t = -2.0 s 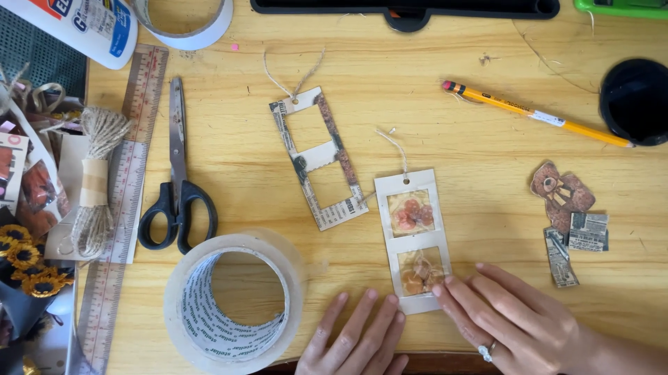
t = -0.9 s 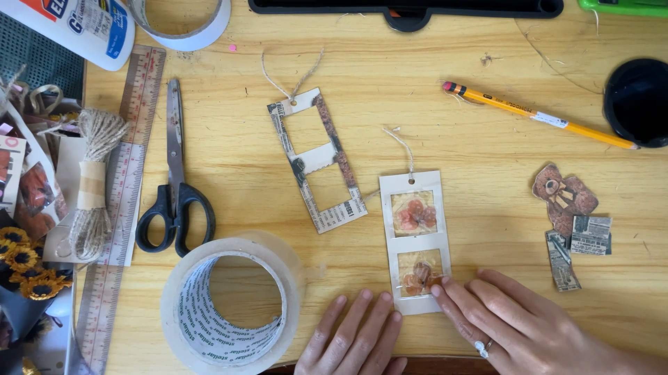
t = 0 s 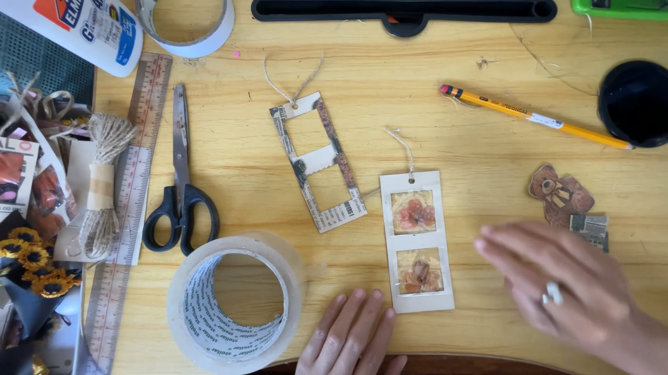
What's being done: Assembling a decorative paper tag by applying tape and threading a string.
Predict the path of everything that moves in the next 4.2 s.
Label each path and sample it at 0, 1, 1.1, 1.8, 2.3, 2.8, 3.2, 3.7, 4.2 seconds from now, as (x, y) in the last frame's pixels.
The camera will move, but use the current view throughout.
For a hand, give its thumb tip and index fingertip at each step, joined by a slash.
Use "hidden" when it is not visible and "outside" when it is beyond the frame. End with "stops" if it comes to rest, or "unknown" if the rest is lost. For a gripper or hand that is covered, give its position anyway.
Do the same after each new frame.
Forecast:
left hand: (403, 365)/(392, 311) outside/(407, 320) outside/(406, 317) (415, 370)/(404, 309) (396, 307)/(405, 306) (399, 315)/(403, 311) (397, 329)/(401, 305) (391, 327)/(403, 317) (387, 323)/(391, 322)
right hand: (508, 261)/(488, 248) (516, 221)/(454, 207) (517, 237)/(450, 234) (472, 321)/(430, 291) (464, 322)/(426, 285) (455, 322)/(422, 298) (463, 326)/(425, 293) (464, 330)/(435, 304) (467, 344)/(430, 302)

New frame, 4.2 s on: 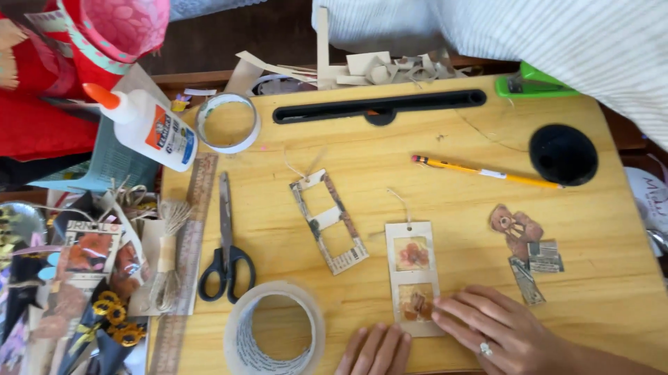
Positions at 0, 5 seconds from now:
right hand: (468, 345)/(436, 316) (458, 298)/(428, 280)

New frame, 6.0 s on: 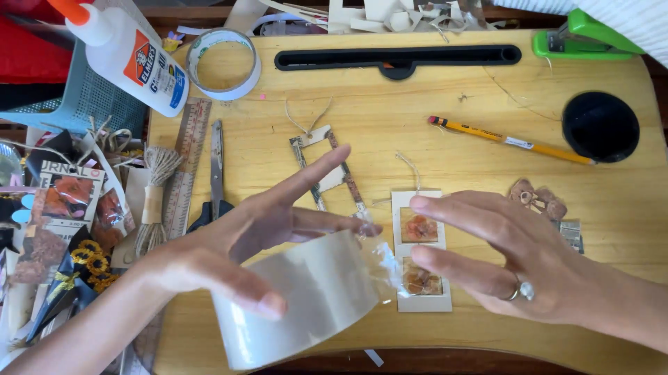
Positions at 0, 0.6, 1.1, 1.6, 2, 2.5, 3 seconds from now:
roll of clear packing tape: (300, 299) (320, 291) (463, 211) (431, 226) (418, 257) (427, 250) (431, 181)
left hand: (281, 310)/(346, 152) (301, 275)/(410, 194) (358, 251)/(416, 93) (429, 311)/(453, 153) (422, 292)/(421, 193) (413, 262)/(418, 171) (419, 263)/(403, 231)
right hand: (445, 237)/(425, 248) (420, 294)/(406, 279) (458, 219)/(448, 215) (477, 188)/(475, 191) (471, 180)/(473, 177) unknown

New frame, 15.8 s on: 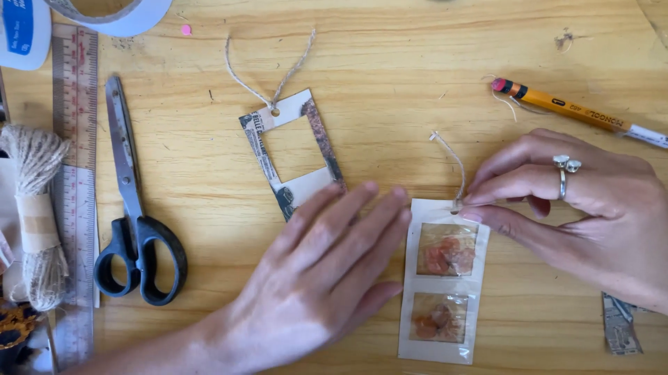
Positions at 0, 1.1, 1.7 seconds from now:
left hand: (404, 280)/(408, 219) (413, 295)/(428, 211) (426, 315)/(430, 212)
right hand: (466, 216)/(462, 209) (492, 236)/(470, 213) (481, 238)/(471, 220)

